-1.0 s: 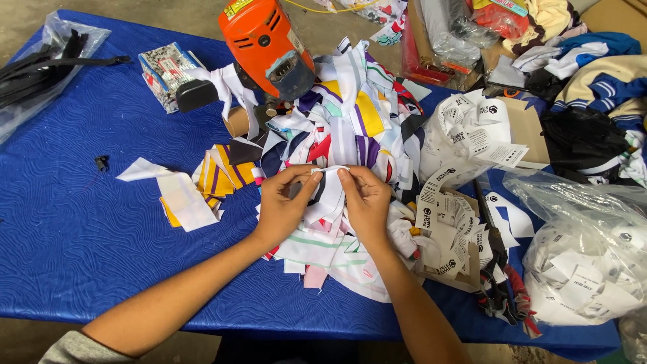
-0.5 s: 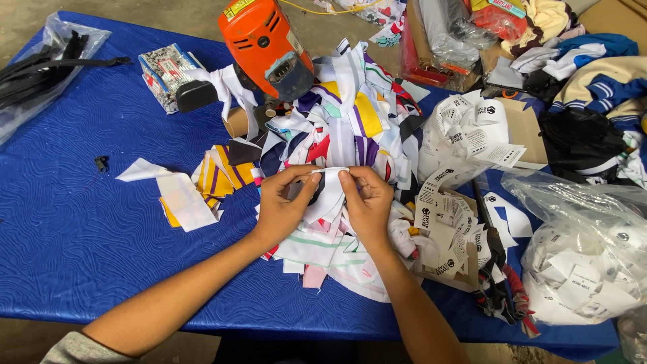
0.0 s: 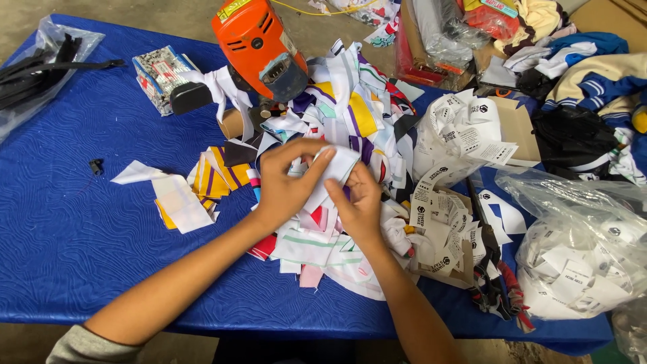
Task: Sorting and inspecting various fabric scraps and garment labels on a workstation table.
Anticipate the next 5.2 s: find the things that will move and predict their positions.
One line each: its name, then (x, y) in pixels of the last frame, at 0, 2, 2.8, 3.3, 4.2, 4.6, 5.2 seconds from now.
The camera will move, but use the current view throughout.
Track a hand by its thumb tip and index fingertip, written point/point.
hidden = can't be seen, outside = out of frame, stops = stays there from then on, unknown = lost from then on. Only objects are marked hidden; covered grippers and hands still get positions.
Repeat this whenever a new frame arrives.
white fabric strip with black stripe: (332, 174) (308, 104) (305, 106) (314, 101) (331, 138) (350, 163) (354, 172)
right hand: (328, 177)/(330, 167) (303, 192)/(298, 194) (315, 194)/(314, 175) (319, 186)/(320, 193) (354, 169)/(351, 165) (368, 163)/(363, 161) (367, 159)/(366, 155)

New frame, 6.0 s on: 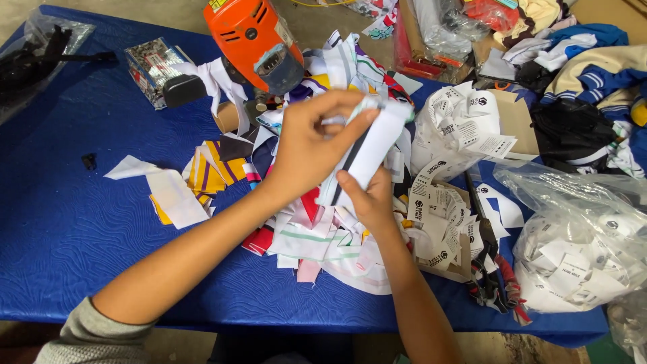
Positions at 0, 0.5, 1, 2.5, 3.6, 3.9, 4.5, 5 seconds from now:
white fabric strip with black stripe: (366, 150) (334, 111) (337, 160) (336, 165) (328, 170) (320, 172) (313, 183) (308, 186)
left hand: (374, 114)/(373, 101) (335, 51)/(338, 48) (334, 149)/(338, 138) (330, 169)/(339, 158) (320, 162)/(322, 148) (316, 164)/(316, 156) (309, 173)/(306, 170) (302, 178)/(304, 174)
right hand: (342, 170)/(335, 168) (331, 169)/(329, 183) (352, 158)/(336, 171) (337, 163)/(326, 172) (334, 160)/(335, 161) (326, 163)/(327, 163) (321, 172)/(318, 171) (320, 178)/(314, 175)

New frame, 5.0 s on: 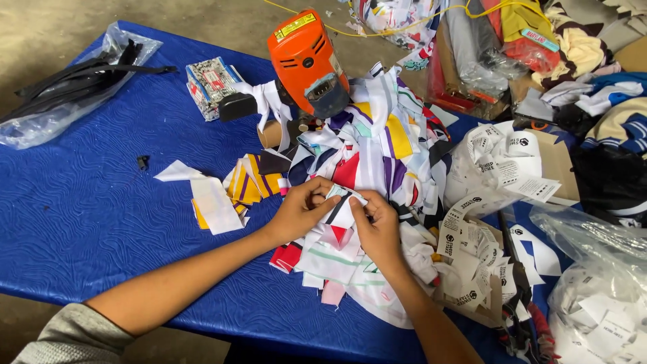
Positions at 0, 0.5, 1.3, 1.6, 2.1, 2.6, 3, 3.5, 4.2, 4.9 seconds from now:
white fabric strip with black stripe: (343, 206) (343, 205) (347, 207) (339, 194) (338, 203) (339, 206) (346, 208) (344, 208) (334, 199) (224, 174)
left hand: (338, 199)/(340, 194) (338, 199)/(341, 193) (342, 196)/(345, 191) (329, 179)/(331, 177) (331, 188)/(333, 185) (331, 203)/(336, 192) (335, 204)/(340, 193) (334, 196)/(338, 199) (330, 183)/(332, 185) (214, 149)/(215, 141)
right hand: (355, 200)/(349, 197) (354, 198)/(351, 194) (352, 204)/(354, 196) (333, 215)/(332, 229) (341, 205)/(339, 204) (348, 205)/(346, 195) (351, 203)/(349, 200) (354, 194)/(351, 208) (336, 208)/(337, 203) (267, 229)/(266, 209)

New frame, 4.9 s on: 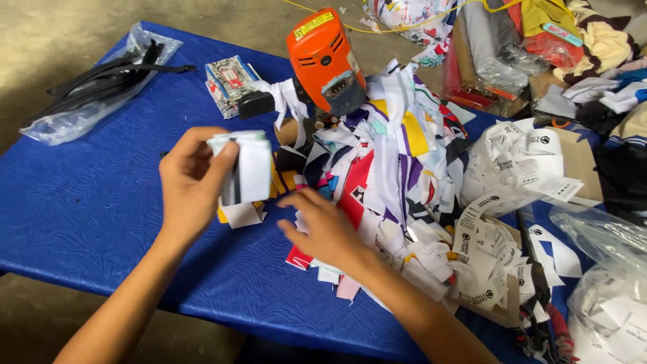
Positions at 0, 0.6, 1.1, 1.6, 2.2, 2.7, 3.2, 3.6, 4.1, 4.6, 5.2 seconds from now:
white fabric strip with black stripe: (244, 169) (239, 201) (249, 198) (248, 197) (260, 205) (263, 190) (242, 185) stops
yellow fabric strip with purple stripe: (281, 183) (295, 173) (340, 168) (332, 186) (332, 186) (332, 186) (332, 186) (332, 186) (332, 186) (348, 197) (349, 195)
white fabric scrap: (241, 214) (263, 175) (325, 184) hidden hidden hidden hidden hidden hidden hidden hidden
left hand: (234, 145)/(235, 137) (234, 181)/(237, 180) (251, 185)/(247, 180) (247, 188)/(246, 174) (262, 190)/(265, 177) (263, 185)/(263, 165) (236, 198)/(227, 172) (233, 210)/(239, 199) (277, 221)/(264, 190) (346, 192)/(352, 174) (339, 183)/(350, 169)
right hand: (284, 223)/(282, 204) (309, 188)/(300, 178) (366, 184)/(363, 176) (306, 208)/(295, 174) (266, 198)/(274, 174) (267, 190)/(271, 185) (249, 180)/(255, 173) (249, 177)/(253, 159) (292, 179)/(291, 170) (370, 184)/(367, 179) (352, 189)/(355, 180)

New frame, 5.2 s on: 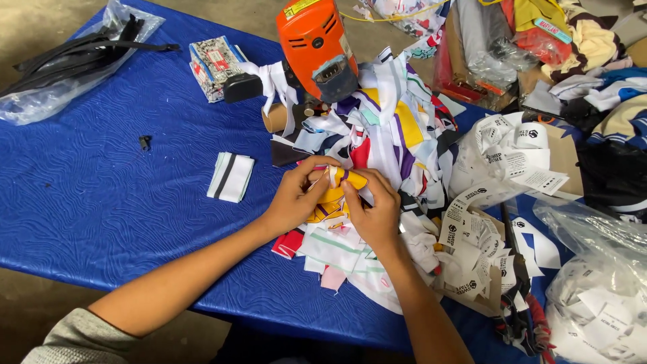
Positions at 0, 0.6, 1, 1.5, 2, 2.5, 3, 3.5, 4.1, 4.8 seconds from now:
yellow fabric strip with purple stripe: (339, 188) (343, 192) (353, 190) (358, 174) (363, 174) (375, 180) (337, 179) (335, 172) (341, 137) (345, 158)
left hand: (329, 175)/(341, 161) (340, 183)/(344, 176) (344, 200)/(346, 190) (328, 163)/(329, 171) (316, 167)/(314, 139) (337, 200)/(338, 186) (339, 177)/(349, 175) (333, 171)/(338, 141) (333, 131)/(326, 86) (351, 160)/(345, 114)
right hand: (342, 182)/(345, 172) (377, 167)/(363, 176) (397, 162)/(391, 152) (418, 158)/(410, 153) (422, 160)/(414, 160) (428, 157)/(431, 155) (336, 192)/(343, 176) (338, 187)/(338, 184) (367, 180)/(365, 185) (333, 190)/(333, 181)

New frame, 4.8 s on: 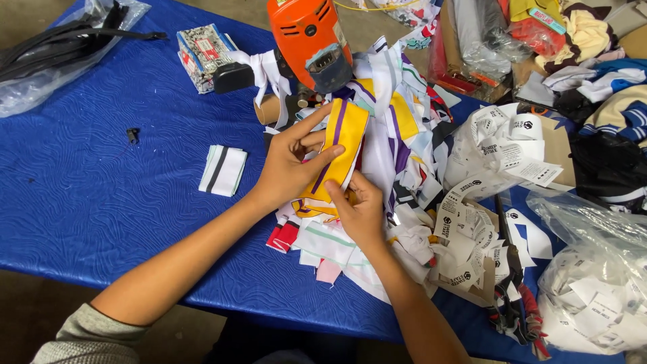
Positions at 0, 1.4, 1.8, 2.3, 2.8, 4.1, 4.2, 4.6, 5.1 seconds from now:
yellow fabric strip with purple stripe: (339, 150) (253, 129) (337, 186) (373, 173) (371, 181) (293, 136) (301, 136) (320, 168) (355, 183)
left hand: (345, 152)/(339, 104) (212, 50)/(208, 70) (347, 174)/(335, 175) (352, 199)/(354, 197) (343, 187)/(352, 188) (240, 81)/(248, 78) (238, 80)/(247, 76) (313, 132)/(320, 138) (353, 198)/(354, 189)
right hand: (327, 183)/(327, 173) (355, 173)/(354, 164) (356, 182)/(351, 169) (425, 155)/(411, 155) (442, 151)/(431, 146) (347, 188)/(342, 193) (368, 178)/(359, 185) (349, 173)/(356, 157) (386, 160)/(378, 163)

